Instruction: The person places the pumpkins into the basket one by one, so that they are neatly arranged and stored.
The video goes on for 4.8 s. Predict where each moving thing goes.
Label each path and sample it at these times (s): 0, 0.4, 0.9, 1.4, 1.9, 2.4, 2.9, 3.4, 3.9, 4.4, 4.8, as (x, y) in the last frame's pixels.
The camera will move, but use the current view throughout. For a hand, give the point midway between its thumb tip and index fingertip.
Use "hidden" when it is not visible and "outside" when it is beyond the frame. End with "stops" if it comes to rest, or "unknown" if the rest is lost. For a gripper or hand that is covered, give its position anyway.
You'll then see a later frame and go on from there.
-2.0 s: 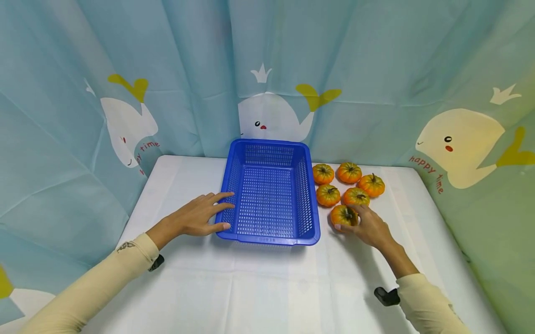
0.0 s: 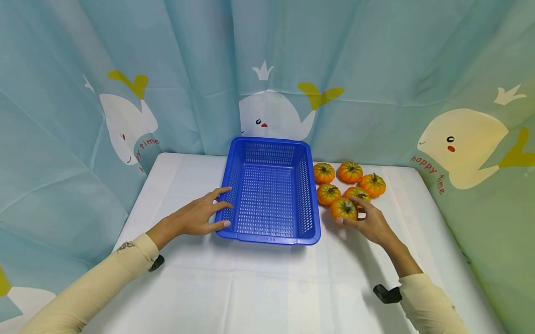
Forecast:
small orange pumpkin: (344, 211) (342, 207) (341, 201) (339, 198) (331, 192) (321, 187) (312, 180) (298, 170) (283, 164) (272, 162) (267, 162)
right hand: (355, 208) (353, 204) (354, 199) (350, 196) (343, 190) (331, 185) (322, 178) (308, 168) (292, 163) (283, 159) (276, 160)

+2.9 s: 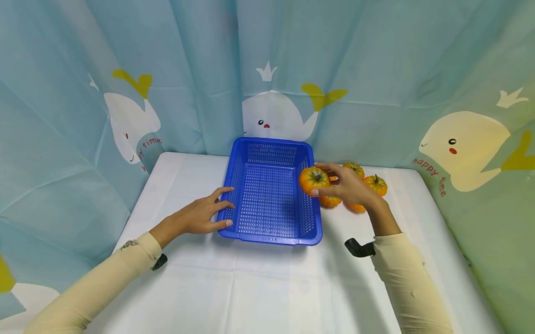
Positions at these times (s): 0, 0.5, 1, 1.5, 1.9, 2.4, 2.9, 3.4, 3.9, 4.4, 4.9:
small orange pumpkin: (314, 181) (301, 170) (286, 165) (275, 162) (270, 162) (266, 170) (266, 173) (261, 172) stops
right hand: (324, 178) (310, 168) (294, 163) (285, 160) (278, 160) (278, 168) (276, 170) (274, 171) (273, 169) stops

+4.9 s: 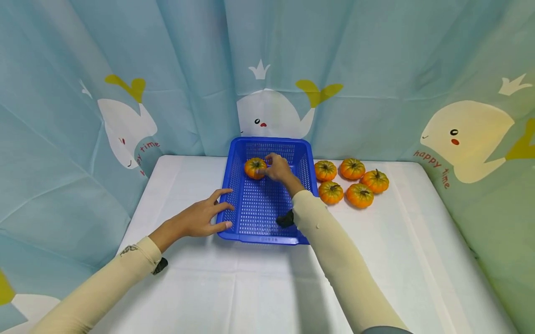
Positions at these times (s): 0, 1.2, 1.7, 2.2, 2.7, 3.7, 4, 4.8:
right hand: (272, 165) (325, 146) (355, 165) (367, 185) (372, 191) (371, 196) stops

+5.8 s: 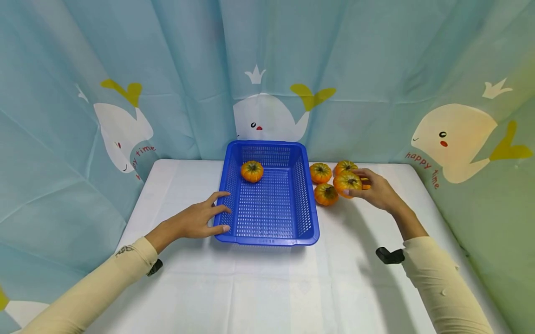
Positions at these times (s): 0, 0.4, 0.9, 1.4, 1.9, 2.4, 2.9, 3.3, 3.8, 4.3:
small orange pumpkin: (348, 184) (337, 181) (326, 180) (310, 175) (297, 174) (283, 175) (268, 180) (260, 184) (255, 188) (253, 191)
right hand: (359, 182) (348, 178) (337, 177) (321, 173) (307, 173) (293, 173) (276, 178) (268, 181) (263, 184) (262, 187)

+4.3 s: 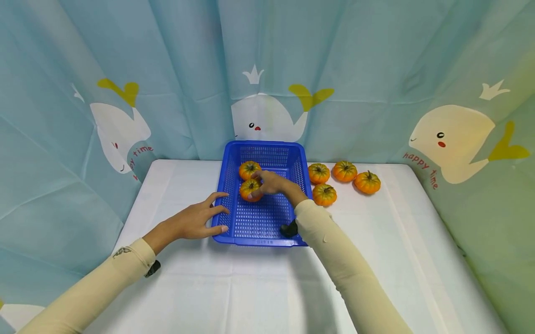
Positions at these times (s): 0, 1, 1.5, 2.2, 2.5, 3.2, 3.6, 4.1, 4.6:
right hand: (261, 187) (261, 192) (263, 193) (264, 193) (265, 192) (269, 178) (285, 171) (316, 172) (332, 180)

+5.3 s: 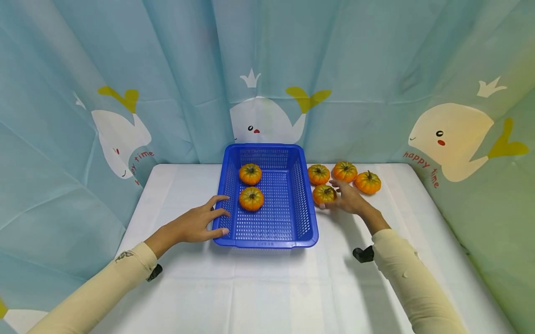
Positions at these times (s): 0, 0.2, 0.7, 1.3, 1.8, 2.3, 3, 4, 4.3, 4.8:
small orange pumpkin: (324, 196) (324, 196) (324, 196) (325, 196) (326, 190) (331, 179) (330, 174) (310, 165) (303, 163) (288, 162)
right hand: (336, 192) (335, 193) (335, 194) (336, 195) (339, 189) (341, 179) (340, 173) (320, 164) (313, 162) (298, 161)

